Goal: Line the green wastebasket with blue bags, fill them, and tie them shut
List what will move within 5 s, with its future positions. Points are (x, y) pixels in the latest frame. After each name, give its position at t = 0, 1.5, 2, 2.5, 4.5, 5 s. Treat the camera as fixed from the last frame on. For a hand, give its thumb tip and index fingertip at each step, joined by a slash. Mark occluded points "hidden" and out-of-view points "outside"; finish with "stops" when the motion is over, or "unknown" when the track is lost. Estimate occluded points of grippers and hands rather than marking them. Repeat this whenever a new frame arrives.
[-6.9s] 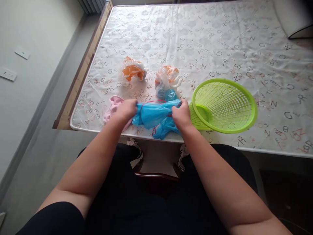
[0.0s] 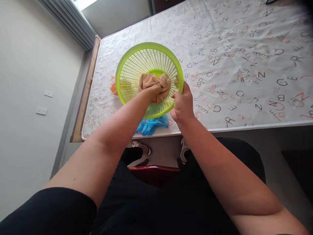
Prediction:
blue drawstring bag: (154, 124) (154, 124) (154, 124) (142, 114) (140, 130) (132, 128)
green mesh wastebasket: (149, 80) (185, 80) (178, 82) stops
right hand: (170, 88)/(171, 78) (197, 89)/(201, 86) (163, 107)/(162, 102) (156, 109)/(155, 110) (161, 110)/(163, 112) (154, 127)/(158, 124)

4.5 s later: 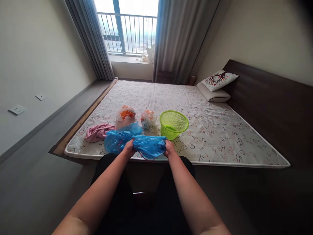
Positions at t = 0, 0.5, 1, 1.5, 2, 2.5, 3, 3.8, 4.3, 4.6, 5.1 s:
blue drawstring bag: (149, 146) (144, 144) (146, 138) (142, 147) (146, 140) (147, 143) (148, 141) (144, 137) (146, 139) (149, 139) (146, 142)
left hand: (135, 138)/(137, 139) (134, 133)/(136, 135) (126, 131)/(129, 127) (141, 144)/(147, 138) (132, 136)/(131, 135) (140, 132)/(143, 135) (144, 137)/(143, 134) (131, 131)/(131, 129) (137, 133)/(137, 133) (144, 136)/(143, 136) (145, 137)/(145, 137)
right hand: (162, 137)/(163, 139) (155, 149)/(157, 147) (167, 135)/(167, 137) (146, 146)/(148, 138) (163, 137)/(163, 136) (154, 141)/(154, 135) (154, 137)/(150, 134) (162, 131)/(164, 131) (160, 132)/(164, 130) (145, 141)/(147, 142) (145, 137)/(148, 139)

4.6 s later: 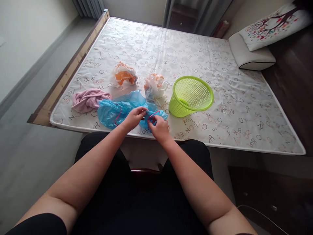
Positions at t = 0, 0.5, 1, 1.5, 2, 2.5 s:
blue drawstring bag: (155, 117) (150, 120) (148, 110) (148, 112) (149, 114) (147, 121)
left hand: (148, 113)/(147, 112) (150, 115)/(149, 114) (121, 103)/(121, 99) (155, 117)/(152, 111) (125, 94)/(129, 105) (127, 91)/(143, 106)
right hand: (149, 119)/(151, 121) (149, 115)/(153, 117) (175, 107)/(177, 109) (158, 115)/(157, 117) (183, 107)/(182, 108) unknown

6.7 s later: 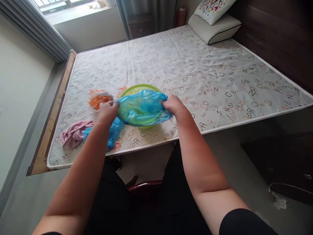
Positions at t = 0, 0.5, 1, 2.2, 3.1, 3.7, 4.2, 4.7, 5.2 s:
blue drawstring bag: (144, 108) (128, 117) (131, 120) (134, 121) (140, 129) (143, 129) (139, 128) stops
green mesh wastebasket: (142, 104) (142, 104) (142, 104) (142, 104) (140, 131) (143, 130) (140, 129) stops
left hand: (119, 103)/(120, 108) (99, 117)/(103, 120) (106, 124)/(105, 123) (108, 115)/(106, 117) (121, 123)/(121, 123) (121, 131)/(120, 128) (119, 121)/(120, 120) (114, 114)/(114, 111) (113, 112)/(111, 112)
right hand: (160, 104)/(161, 103) (147, 106)/(149, 105) (151, 113)/(153, 109) (146, 102)/(151, 101) (143, 114)/(145, 114) (152, 118)/(153, 115) (144, 104)/(146, 105) (144, 105)/(145, 100) (145, 104)/(146, 105)

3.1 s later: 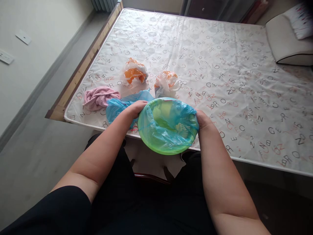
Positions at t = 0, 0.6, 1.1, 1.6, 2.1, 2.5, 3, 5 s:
blue drawstring bag: (170, 124) (171, 124) (171, 123) (171, 121) (172, 123) (173, 123) (172, 118) (180, 117)
green mesh wastebasket: (168, 126) (170, 126) (169, 124) (171, 123) (171, 125) (172, 125) (173, 120) (180, 122)
left hand: (154, 108)/(152, 108) (148, 116)/(148, 113) (153, 106)/(152, 105) (152, 97)/(153, 93) (152, 93)/(151, 93) (149, 94)/(150, 92) (155, 97)/(153, 92) (156, 110)/(157, 104)
right hand: (182, 110)/(183, 111) (186, 118)/(188, 116) (192, 101)/(191, 103) (193, 102)/(196, 97) (193, 101)/(193, 103) (197, 97)/(199, 105) (184, 110)/(185, 103) (200, 102)/(197, 101)

